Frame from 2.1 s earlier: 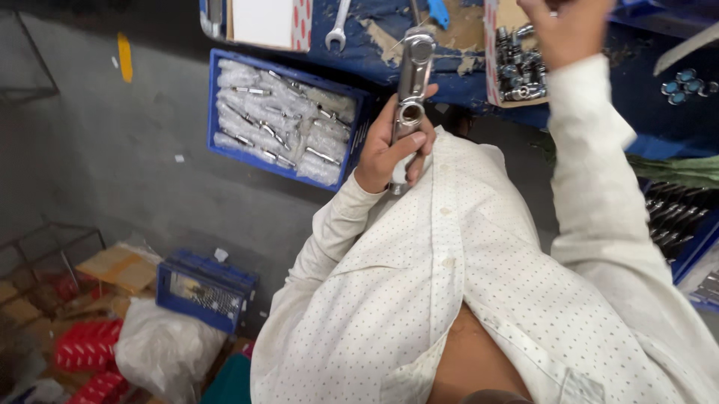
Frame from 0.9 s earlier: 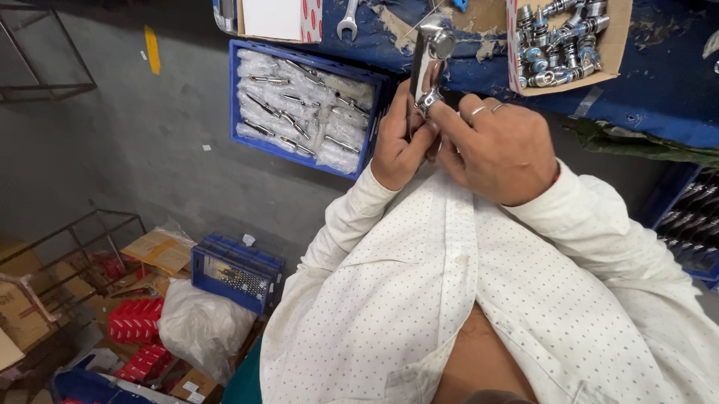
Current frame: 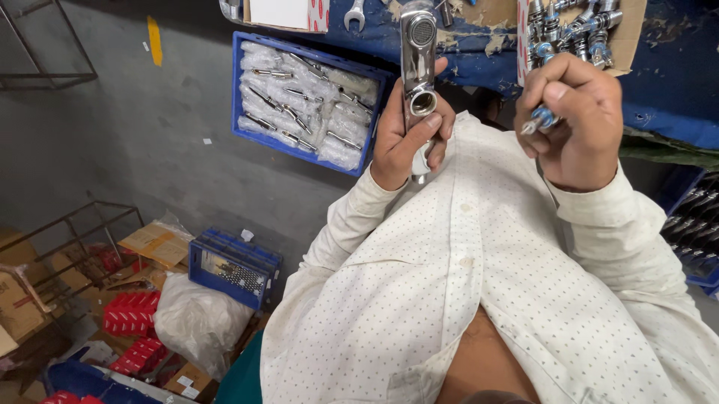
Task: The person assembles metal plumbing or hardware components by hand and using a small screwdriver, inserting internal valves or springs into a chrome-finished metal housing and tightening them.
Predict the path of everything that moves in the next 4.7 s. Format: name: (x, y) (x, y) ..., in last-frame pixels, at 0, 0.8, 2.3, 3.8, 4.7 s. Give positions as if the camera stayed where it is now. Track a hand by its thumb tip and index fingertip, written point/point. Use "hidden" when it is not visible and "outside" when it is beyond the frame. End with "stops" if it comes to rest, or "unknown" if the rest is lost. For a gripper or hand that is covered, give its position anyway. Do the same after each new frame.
chrome faucet housing: (420, 94) (448, 129) (444, 127) (412, 75) (445, 80)
metal valve cartridge with blue ring: (541, 118) (512, 145) hidden (489, 78) (465, 85)
left hand: (436, 118)/(438, 59) (444, 158)/(459, 125) (439, 156)/(452, 121) (424, 100)/(424, 62) (443, 116)/(436, 71)
right hand: (549, 90)/(531, 110) (477, 143)/(485, 130) (466, 150)/(460, 130) (478, 96)/(484, 64) (474, 82)/(488, 80)

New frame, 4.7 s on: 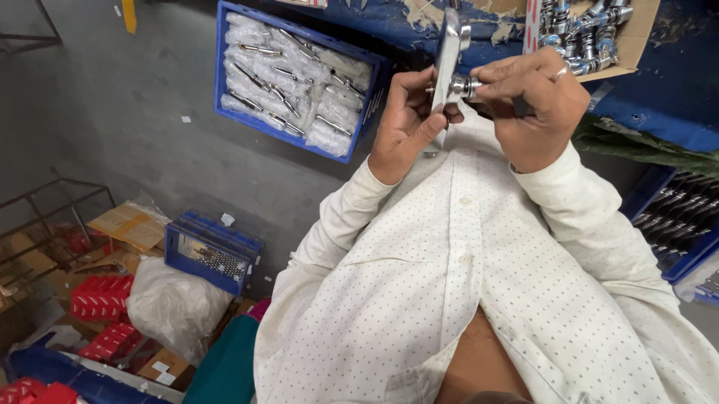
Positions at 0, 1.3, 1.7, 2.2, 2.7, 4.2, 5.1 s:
chrome faucet housing: (446, 81) (416, 93) (412, 113) (334, 68) (371, 53) outside (577, 37)
metal valve cartridge with blue ring: (466, 88) (419, 101) (379, 84) (337, 66) (373, 53) (400, 12) (564, 75)
large L-shaped hex key: hidden outside outside outside outside (362, 50) (504, 305)
left hand: (443, 117)/(436, 71) (423, 126)/(410, 87) (400, 112)/(394, 97) (321, 80)/(338, 48) (355, 66)/(393, 32) (425, 22)/(403, 5) (555, 134)/(574, 101)
right hand: (475, 85)/(490, 84) (436, 73)/(428, 86) (424, 71)/(418, 113) outside outside (464, 19)/(450, 29) outside/(581, 8)

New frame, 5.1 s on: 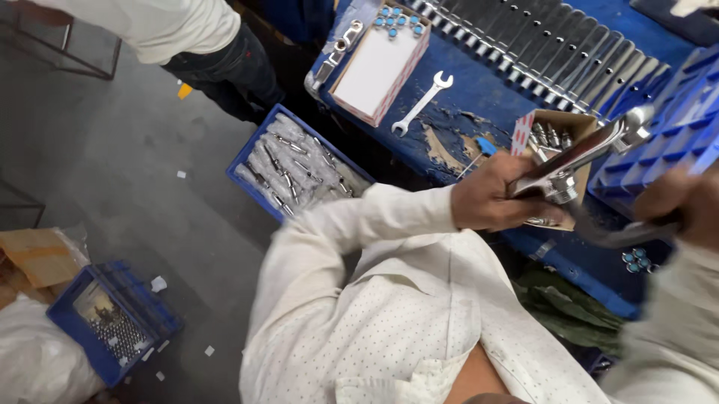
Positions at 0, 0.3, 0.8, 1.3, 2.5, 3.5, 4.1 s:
chrome faucet housing: (567, 166) (517, 95) (430, 106) (417, 149) (399, 151) (403, 131) (383, 129)
metal valve cartridge with blue ring: (559, 187) (507, 103) (432, 115) (421, 149) (405, 150) (406, 132) (389, 132)
large L-shaped hex key: (607, 237) (518, 135) (465, 104) (441, 137) (427, 118) (437, 100) (520, 30)
left hand: (555, 223)/(565, 206) (507, 121)/(506, 82) (439, 121)/(428, 109) (414, 146)/(428, 167) (409, 172)/(410, 164) (410, 153)/(403, 134) (397, 152)/(391, 145)
right hand: (542, 137)/(562, 155) (480, 137)/(487, 165) (485, 134)/(473, 166) (454, 173)/(474, 185) (432, 149)/(447, 152) (436, 141)/(425, 161) (465, 79)/(480, 73)

